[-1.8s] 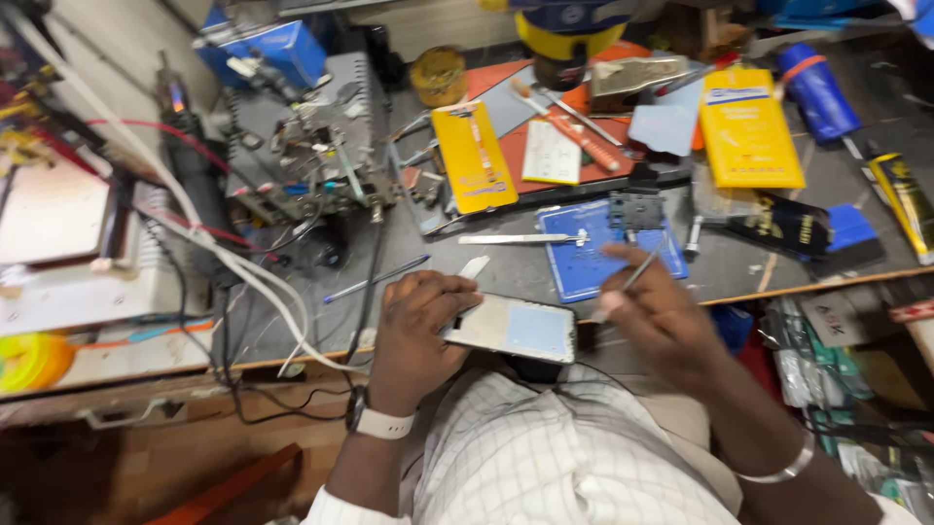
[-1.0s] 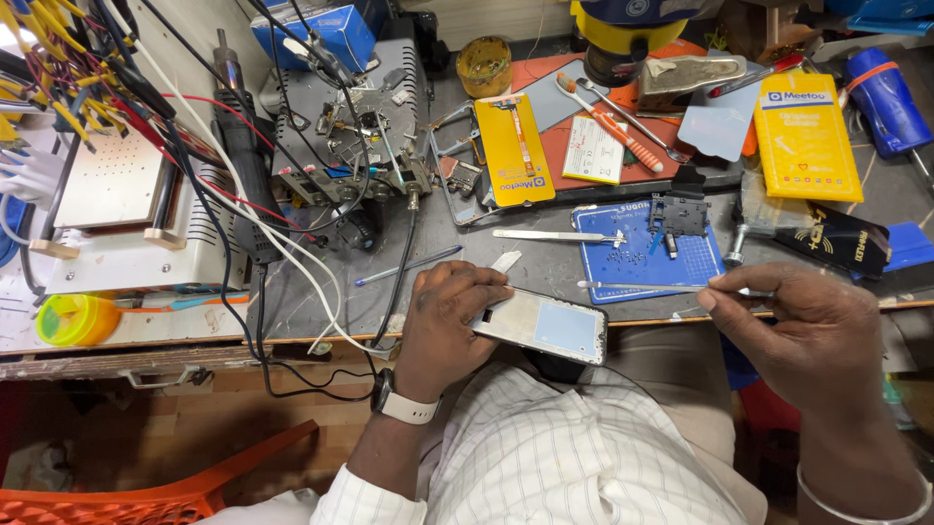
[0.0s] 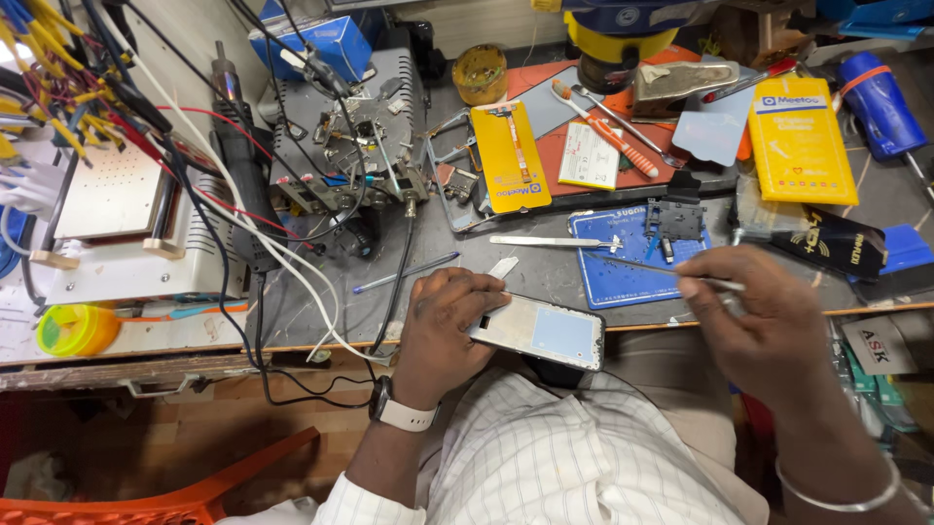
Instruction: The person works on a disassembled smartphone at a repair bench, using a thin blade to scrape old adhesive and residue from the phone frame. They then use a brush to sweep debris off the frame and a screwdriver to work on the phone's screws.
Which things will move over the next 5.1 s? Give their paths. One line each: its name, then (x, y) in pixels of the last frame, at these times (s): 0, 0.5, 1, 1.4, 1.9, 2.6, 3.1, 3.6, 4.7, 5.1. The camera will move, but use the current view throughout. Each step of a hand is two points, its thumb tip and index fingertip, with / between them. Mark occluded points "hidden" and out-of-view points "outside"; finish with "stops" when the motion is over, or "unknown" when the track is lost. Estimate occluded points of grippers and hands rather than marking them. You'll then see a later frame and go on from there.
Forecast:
thin metal scalpel: (674, 273) (705, 334) (678, 331) (680, 311) (667, 319) (644, 316) (660, 337) (643, 336) (632, 330) (636, 333)
right hand: (691, 284)/(694, 273) (755, 315)/(738, 284) (636, 336)/(643, 325) (623, 315)/(632, 307) (614, 313)/(621, 306) (622, 310)/(614, 305) (629, 310)/(610, 310) (633, 315)/(609, 314) (618, 318)/(603, 312) (610, 312)/(588, 309)

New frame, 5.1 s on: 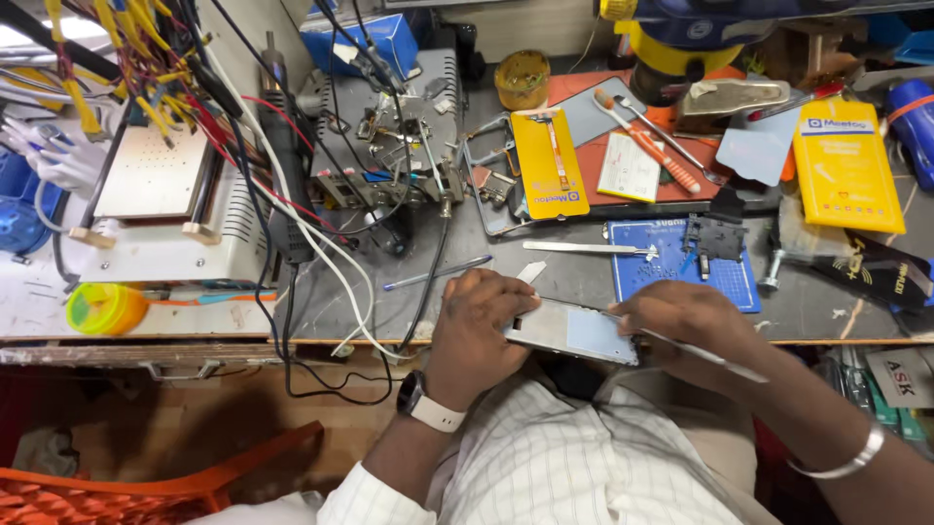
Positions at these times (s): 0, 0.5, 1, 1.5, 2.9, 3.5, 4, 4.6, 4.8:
thin metal scalpel: (689, 349) (638, 329) (665, 333) (605, 321) (607, 121) stops
flat-handled steel blade: (584, 248) (584, 248) (584, 248) (584, 248) (584, 248) (648, 279) (705, 308) (695, 318) (693, 320)
right hand: (643, 326)/(622, 321) (629, 326)/(602, 318) (616, 313)/(595, 314) (599, 316)/(575, 313) (609, 234)/(614, 200) (649, 271)/(655, 256) (671, 312)/(688, 297) (636, 325)/(651, 311) (628, 326)/(629, 312)

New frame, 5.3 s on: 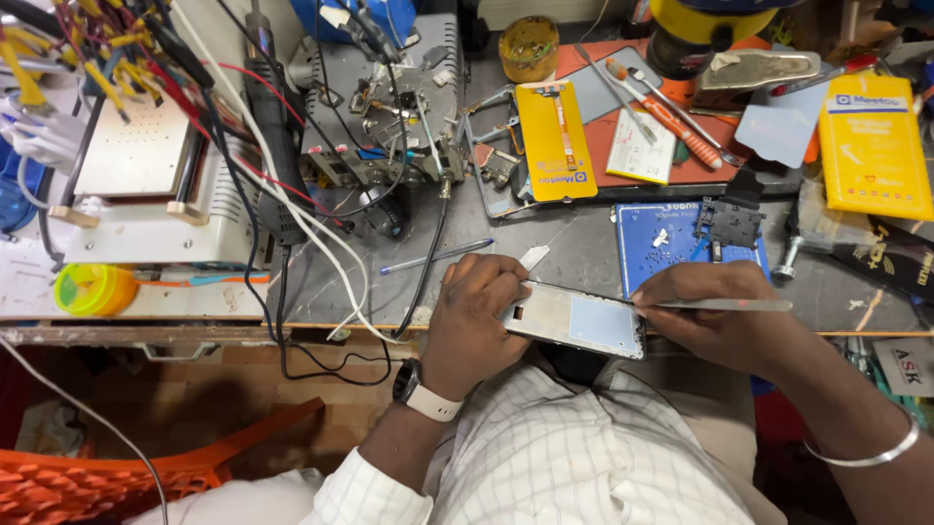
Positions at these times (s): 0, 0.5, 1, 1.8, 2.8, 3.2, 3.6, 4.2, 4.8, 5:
smartphone frame: (574, 319) (572, 320) (570, 318) (564, 319) (559, 324) (561, 325) (558, 324) (553, 328) (553, 326) (545, 332)
flat-handled steel blade: (712, 305) (708, 317) (669, 320) (643, 306) (586, 292) (600, 299) (602, 294) (609, 315) (620, 314) (569, 298)
right hand: (639, 313)/(638, 300) (661, 316)/(631, 311) (653, 318)/(616, 310) (624, 303)/(596, 296) (584, 299)/(565, 298) (573, 289)/(557, 292) (568, 289)/(553, 291) (558, 311)/(565, 303) (555, 305)/(559, 295) (545, 302)/(541, 290)

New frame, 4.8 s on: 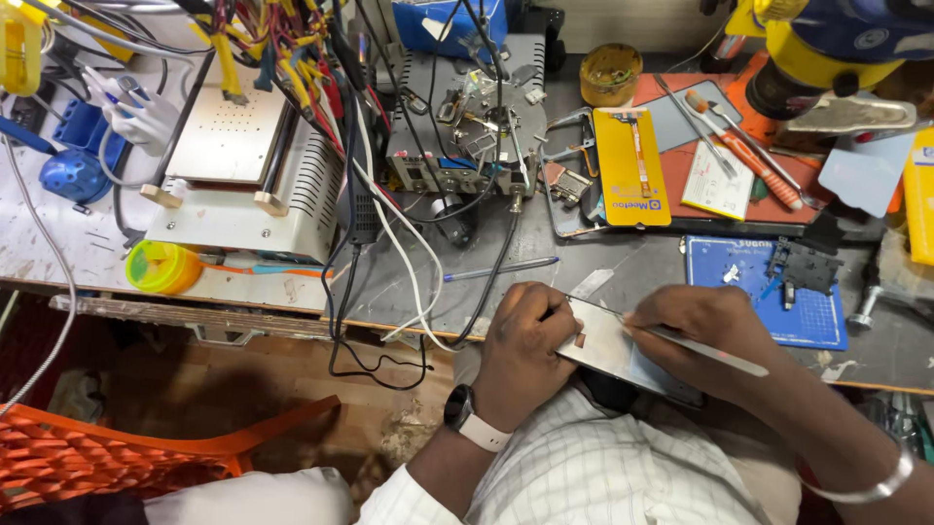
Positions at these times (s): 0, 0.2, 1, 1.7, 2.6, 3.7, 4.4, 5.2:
flat-handled steel blade: (695, 347) (638, 324) (663, 332) (669, 325) (612, 319) (711, 354) (630, 339) (773, 372)
right hand: (621, 330)/(626, 320) (609, 326)/(605, 313) (617, 326)/(623, 316) (620, 323)/(633, 317) (589, 321)/(588, 313) (648, 339)/(652, 332) (607, 335)/(606, 328) (694, 353)/(694, 342)

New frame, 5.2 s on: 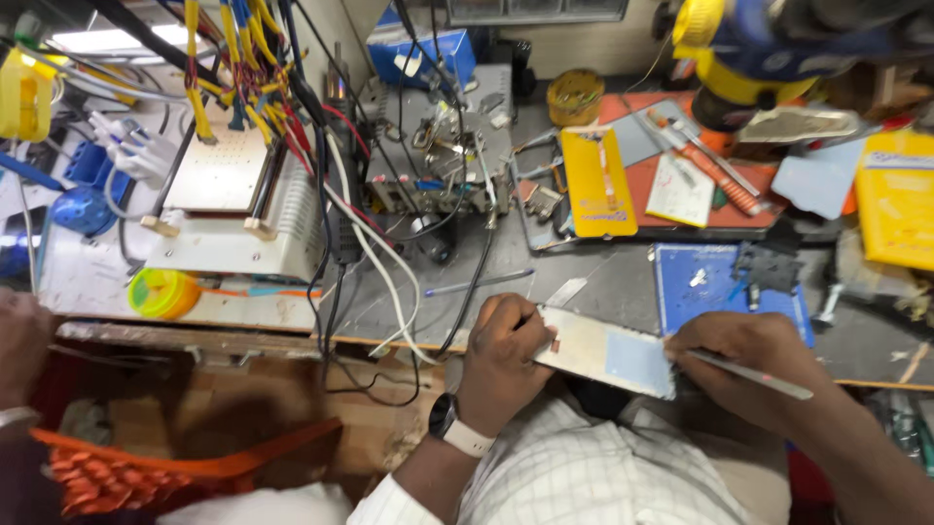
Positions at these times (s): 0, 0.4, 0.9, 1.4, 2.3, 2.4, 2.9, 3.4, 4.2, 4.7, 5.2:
flat-handled steel blade: (741, 372) (683, 352) (712, 359) (719, 265) (628, 266) stops
precision screwdriver with silver cap: (833, 296) (833, 296) (833, 296) (833, 296) (832, 299) (831, 299) (902, 329) (807, 347) (713, 358) (687, 345) hidden
right hand: (667, 356)/(667, 346) (625, 342)/(626, 333) (651, 349)/(655, 336) (694, 294)/(716, 307) (739, 283)/(788, 283) (797, 304)/(856, 304) (903, 330)/(914, 331) (803, 352)/(800, 333) (722, 382)/(718, 361) (693, 365)/(691, 346) (680, 367)/(671, 342)

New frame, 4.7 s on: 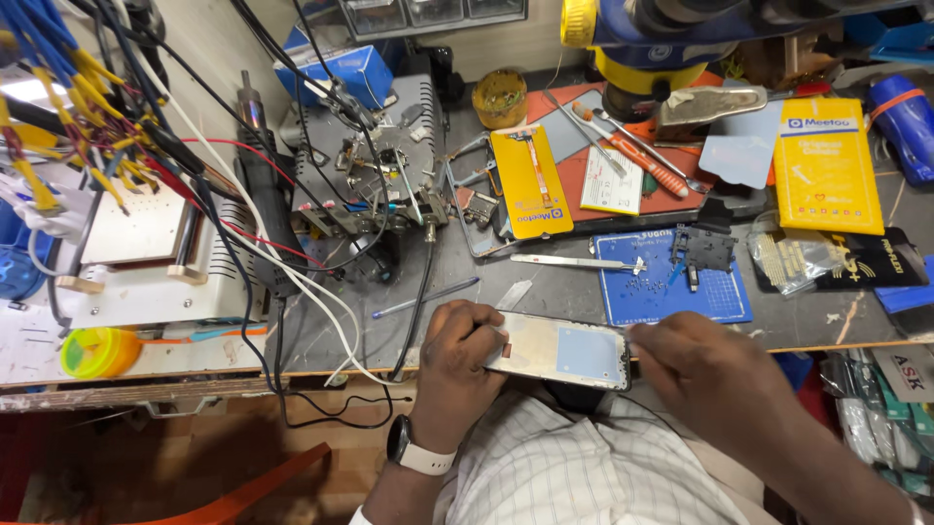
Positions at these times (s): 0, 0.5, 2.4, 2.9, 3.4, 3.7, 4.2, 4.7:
precision screwdriver with silver cap: (632, 335) hidden hidden hidden (652, 352) (649, 332) (648, 335) (630, 332)
right hand: (640, 355)/(636, 335) (629, 358)/(617, 334) unknown

